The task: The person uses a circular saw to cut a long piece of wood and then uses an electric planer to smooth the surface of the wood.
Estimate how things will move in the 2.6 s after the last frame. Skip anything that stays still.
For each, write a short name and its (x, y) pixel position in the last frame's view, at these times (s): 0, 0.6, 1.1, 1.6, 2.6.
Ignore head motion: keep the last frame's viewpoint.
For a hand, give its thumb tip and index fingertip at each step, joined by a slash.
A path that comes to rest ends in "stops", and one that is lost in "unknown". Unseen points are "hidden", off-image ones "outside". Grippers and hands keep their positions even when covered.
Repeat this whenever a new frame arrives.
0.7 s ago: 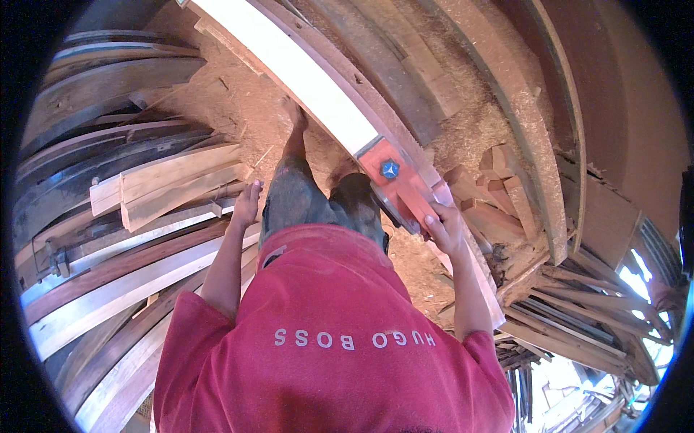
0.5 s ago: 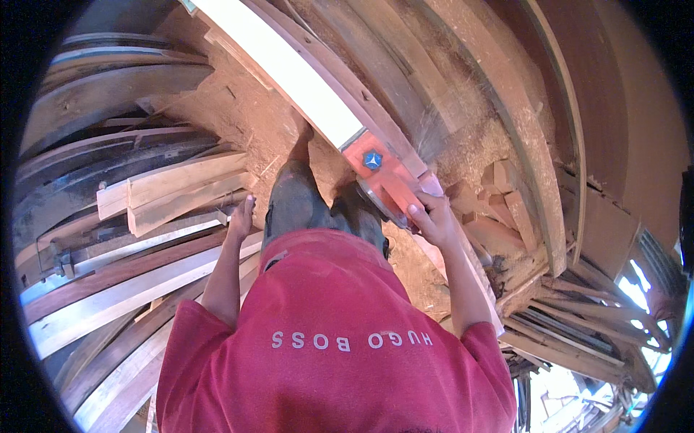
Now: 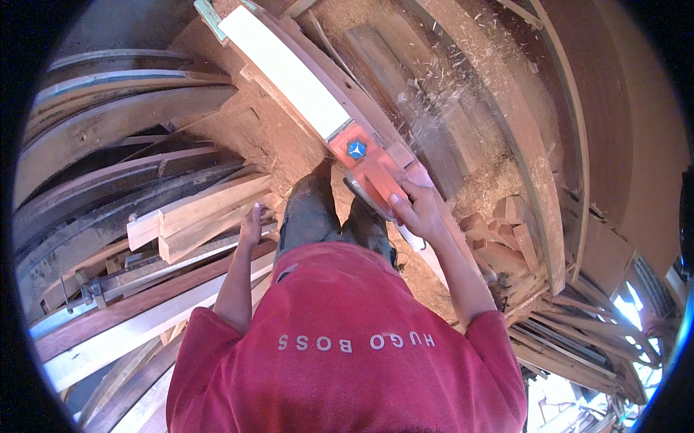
orange electric planer: (371, 170) (282, 66) (222, 16) (420, 184) (341, 307)
pale wooden plank: (311, 97) (311, 97) (311, 97) (311, 97) (420, 52)
left hand: (257, 203)/(265, 206) (238, 184)/(250, 191) (231, 187)/(244, 191) (286, 147)/(279, 123) (448, 129)/(479, 110)
right hand: (389, 198)/(389, 188) (288, 73)/(295, 66) (207, 8)/(226, 3) (423, 214)/(433, 193) (348, 322)/(339, 318)

